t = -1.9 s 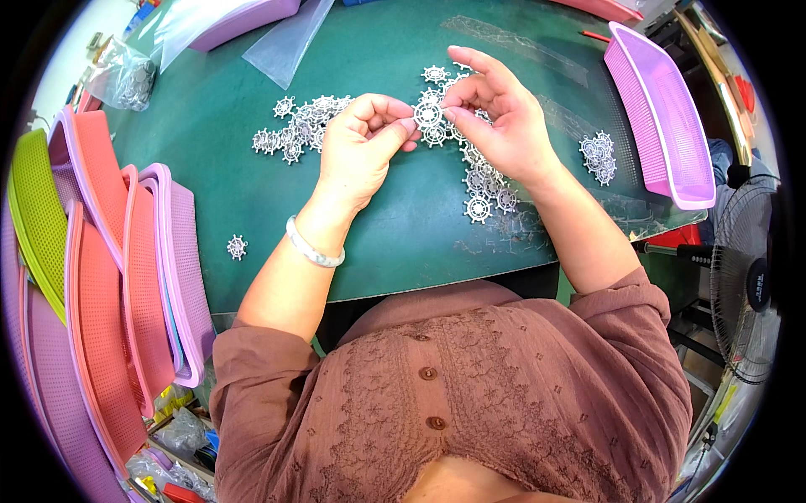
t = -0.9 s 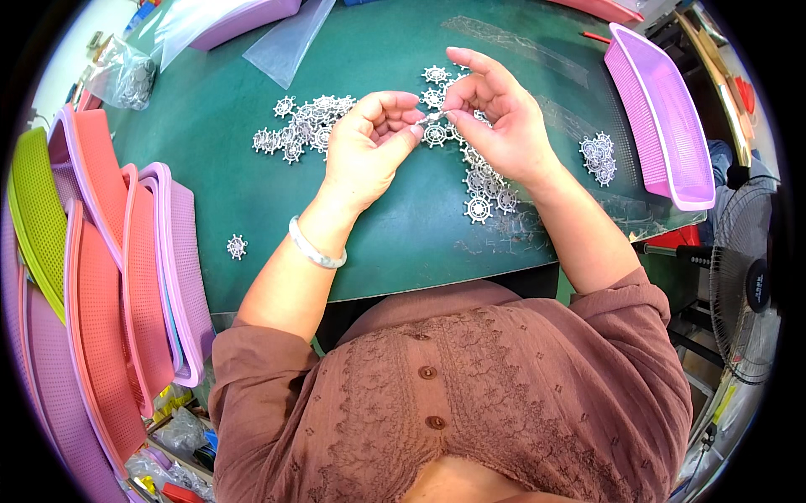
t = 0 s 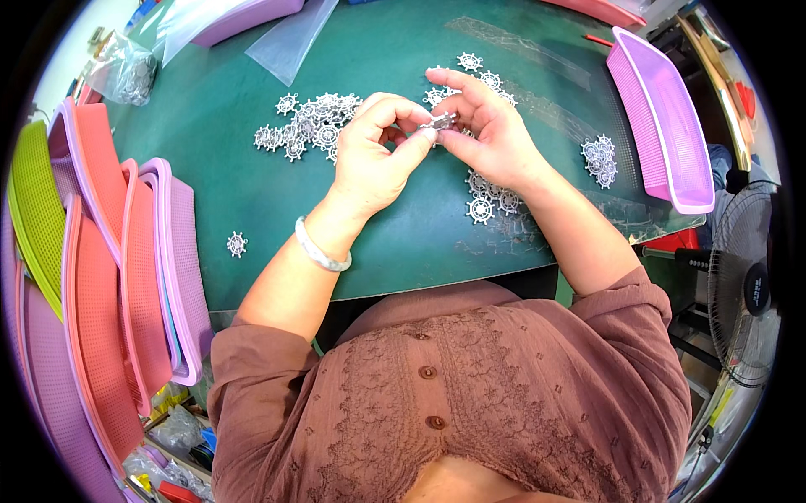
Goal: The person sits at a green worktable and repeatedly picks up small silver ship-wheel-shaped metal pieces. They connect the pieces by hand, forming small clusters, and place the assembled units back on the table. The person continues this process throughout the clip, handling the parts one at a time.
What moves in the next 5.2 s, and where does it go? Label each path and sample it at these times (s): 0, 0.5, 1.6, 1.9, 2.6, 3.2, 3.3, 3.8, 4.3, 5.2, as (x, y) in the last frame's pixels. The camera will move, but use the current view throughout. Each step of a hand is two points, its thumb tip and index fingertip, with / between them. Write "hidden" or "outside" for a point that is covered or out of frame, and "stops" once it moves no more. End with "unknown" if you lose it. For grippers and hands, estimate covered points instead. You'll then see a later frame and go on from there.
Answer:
silver ship-wheel charm: (441, 122) (392, 107) (364, 112) hidden hidden hidden hidden hidden hidden hidden
silver ship-wheel charm: (438, 135) (438, 135) (432, 126) (431, 120) (430, 120) (430, 127) (430, 127) (430, 128) (429, 125) (429, 120)
left hand: (430, 134)/(427, 121) (387, 116)/(387, 105) (419, 135)/(418, 130) (416, 121)/(420, 125) (414, 117)/(421, 123) (414, 116)/(420, 126) (414, 117)/(420, 127) (412, 120)/(422, 119) (413, 125)/(422, 115) (417, 125)/(413, 93)
right hand: (441, 135)/(430, 78) (454, 130)/(434, 76) (447, 121)/(440, 72) (452, 114)/(447, 68) (450, 118)/(444, 70) stops

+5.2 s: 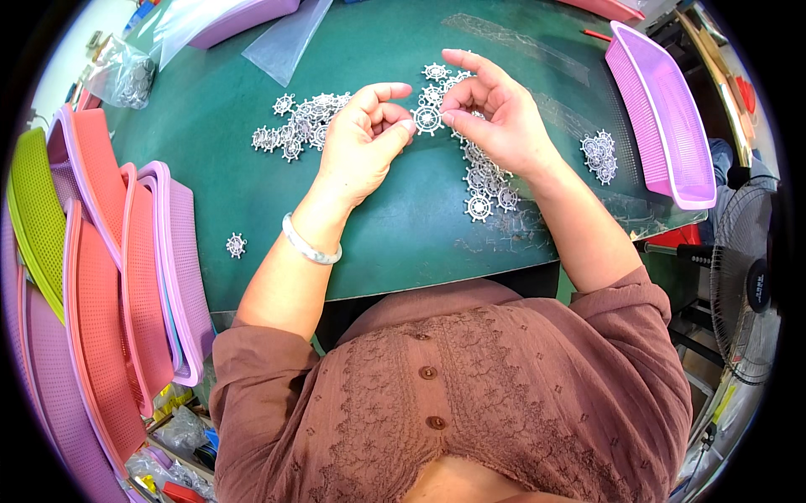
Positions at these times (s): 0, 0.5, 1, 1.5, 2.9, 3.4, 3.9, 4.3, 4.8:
silver ship-wheel charm: (426, 118) (427, 117) (426, 114) (429, 112) (420, 111) (412, 108) (413, 111) (416, 115) (402, 161)
silver ship-wheel charm: hidden hidden hidden hidden hidden (428, 96) (428, 111) (433, 120) (426, 123)
left hand: (413, 123)/(409, 91) (413, 122)/(409, 90) (411, 120)/(409, 93) (409, 117)/(402, 86) (410, 120)/(416, 99) (399, 113)/(410, 98) (397, 115)/(410, 99) (400, 117)/(412, 101) (387, 168)/(389, 144)
right hand: (447, 113)/(444, 60) (450, 113)/(444, 61) (449, 113)/(445, 57) (448, 116)/(441, 60) (461, 102)/(458, 49) (445, 128)/(432, 76) (444, 132)/(428, 79) (444, 132)/(423, 83) (448, 130)/(420, 87)

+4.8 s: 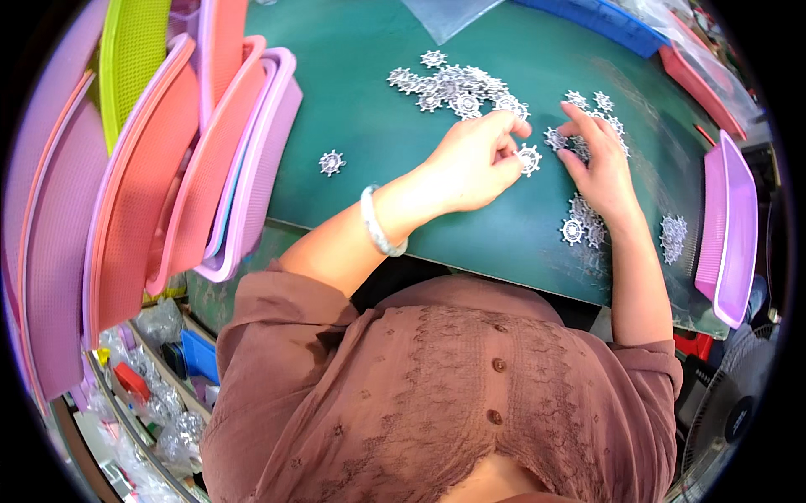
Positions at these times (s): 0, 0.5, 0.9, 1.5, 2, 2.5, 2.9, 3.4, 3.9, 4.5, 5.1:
silver ship-wheel charm: (526, 160) (371, 176) (358, 175) stops
silver ship-wheel charm: (331, 162) (331, 162) (331, 162) (332, 167) (333, 168) (332, 166) (334, 167) (334, 166) (338, 143) stops
silver ship-wheel charm: (554, 138) (556, 140) (558, 141) (559, 139) (559, 140) (560, 139) (559, 139) (558, 138) (556, 141) (558, 133) (574, 117)
left hand: (515, 159)/(522, 140) (365, 176)/(363, 160) (330, 182)/(327, 169) (337, 175)/(324, 157) (334, 177)/(325, 156) (332, 176)/(326, 153) (322, 182)/(324, 154) (324, 176)/(325, 154) (346, 165)/(338, 139) (442, 160)/(446, 129) (557, 115)/(564, 116)
right hand: (569, 154)/(564, 106) (573, 153)/(565, 106) (576, 153)/(567, 106) (576, 153)/(568, 106) (578, 153)/(569, 105) (578, 153)/(568, 104) (577, 153)/(570, 105) (576, 152)/(568, 104) (574, 154)/(567, 105) (568, 149)/(573, 97) (583, 133)/(609, 89)

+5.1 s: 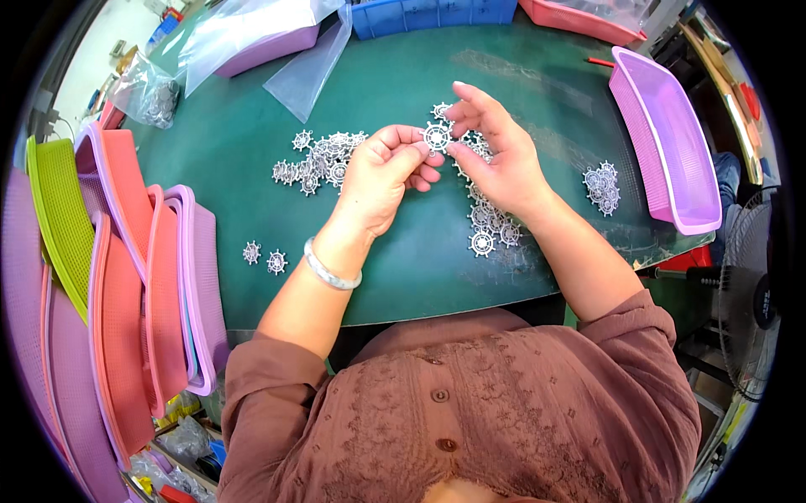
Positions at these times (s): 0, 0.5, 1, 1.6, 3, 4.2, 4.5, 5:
silver ship-wheel charm: (437, 136) (435, 146) (434, 152) (435, 156) (437, 155) (436, 152) (438, 155) (440, 158)
left hand: (421, 143)/(429, 139) (419, 149)/(430, 157) (417, 154)/(427, 165) (420, 157)/(427, 166) (418, 162)/(421, 155) (420, 159)/(423, 155) (422, 161)/(426, 159) (427, 163)/(435, 167)
right hand: (453, 145)/(456, 89) (455, 142)/(453, 100) (454, 148)/(446, 107) (456, 151)/(447, 110) (459, 152)/(453, 100) stops

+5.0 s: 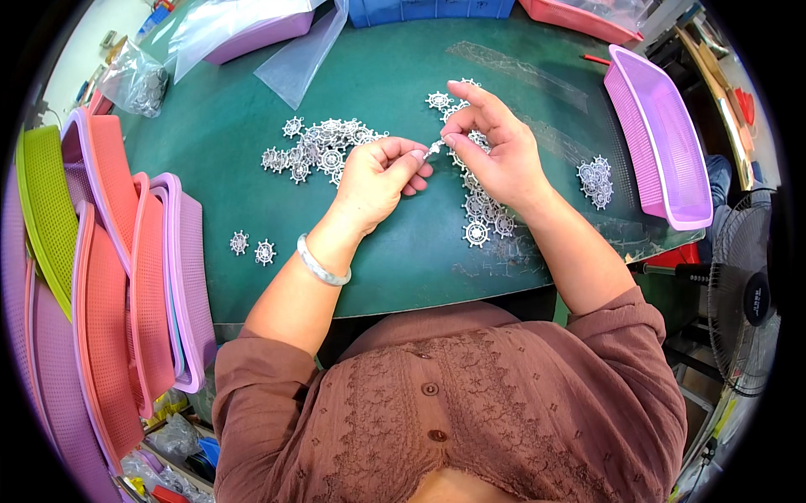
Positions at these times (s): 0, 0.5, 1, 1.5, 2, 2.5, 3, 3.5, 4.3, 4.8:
silver ship-wheel charm: (435, 147) (436, 150) (437, 149) (439, 149) (433, 141) (433, 141) (431, 138) (423, 142) (257, 211) (267, 211)
left hand: (421, 152)/(428, 156) (420, 150)/(431, 159) (426, 156)/(433, 158) (426, 161)/(432, 160) (417, 151)/(420, 148) (416, 149)/(422, 140) (417, 148)/(419, 140) (409, 141)/(417, 147) (249, 222)/(249, 219) (265, 229)/(259, 208)
right hand: (453, 138)/(451, 87) (454, 137)/(452, 90) (452, 140)/(449, 90) (454, 137)/(452, 90) (452, 141)/(450, 87) (451, 146)/(450, 87) (452, 148)/(450, 86) (452, 150)/(446, 89) (455, 131)/(443, 97) (458, 150)/(445, 103)

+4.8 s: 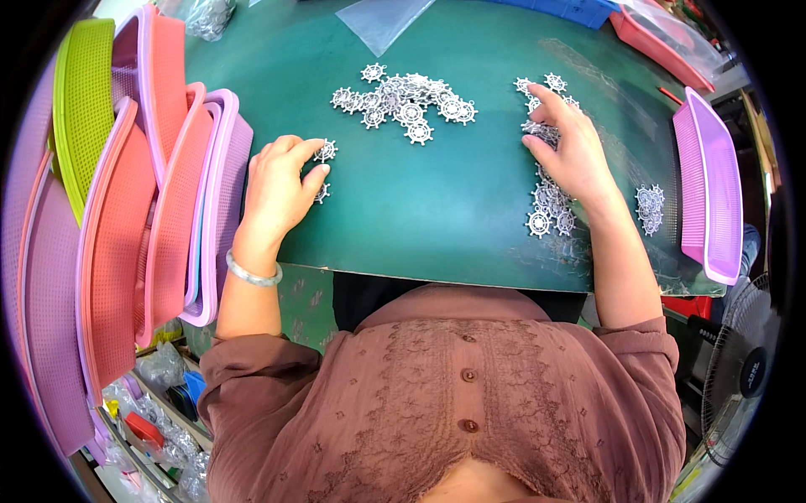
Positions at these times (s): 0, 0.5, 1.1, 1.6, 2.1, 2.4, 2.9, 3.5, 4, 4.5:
silver ship-wheel charm: (534, 130) (525, 121) (522, 111) (519, 116) (521, 120) (521, 125) (544, 124) (647, 186) stops
left hand: (319, 169)/(316, 146) (423, 150)/(424, 124) (500, 120)/(514, 124) (497, 121)/(509, 126) (495, 116)/(507, 119) (499, 125)/(508, 108) (503, 129)/(509, 106) (505, 137)/(510, 127) stops
right hand: (533, 138)/(532, 89) (522, 139)/(543, 67) (532, 124)/(550, 71) (534, 124)/(546, 75) (534, 123)/(547, 74) (537, 124)/(550, 72) (557, 120)/(567, 72) (652, 178)/(657, 145) (556, 134)/(545, 99) (543, 135)/(537, 93)

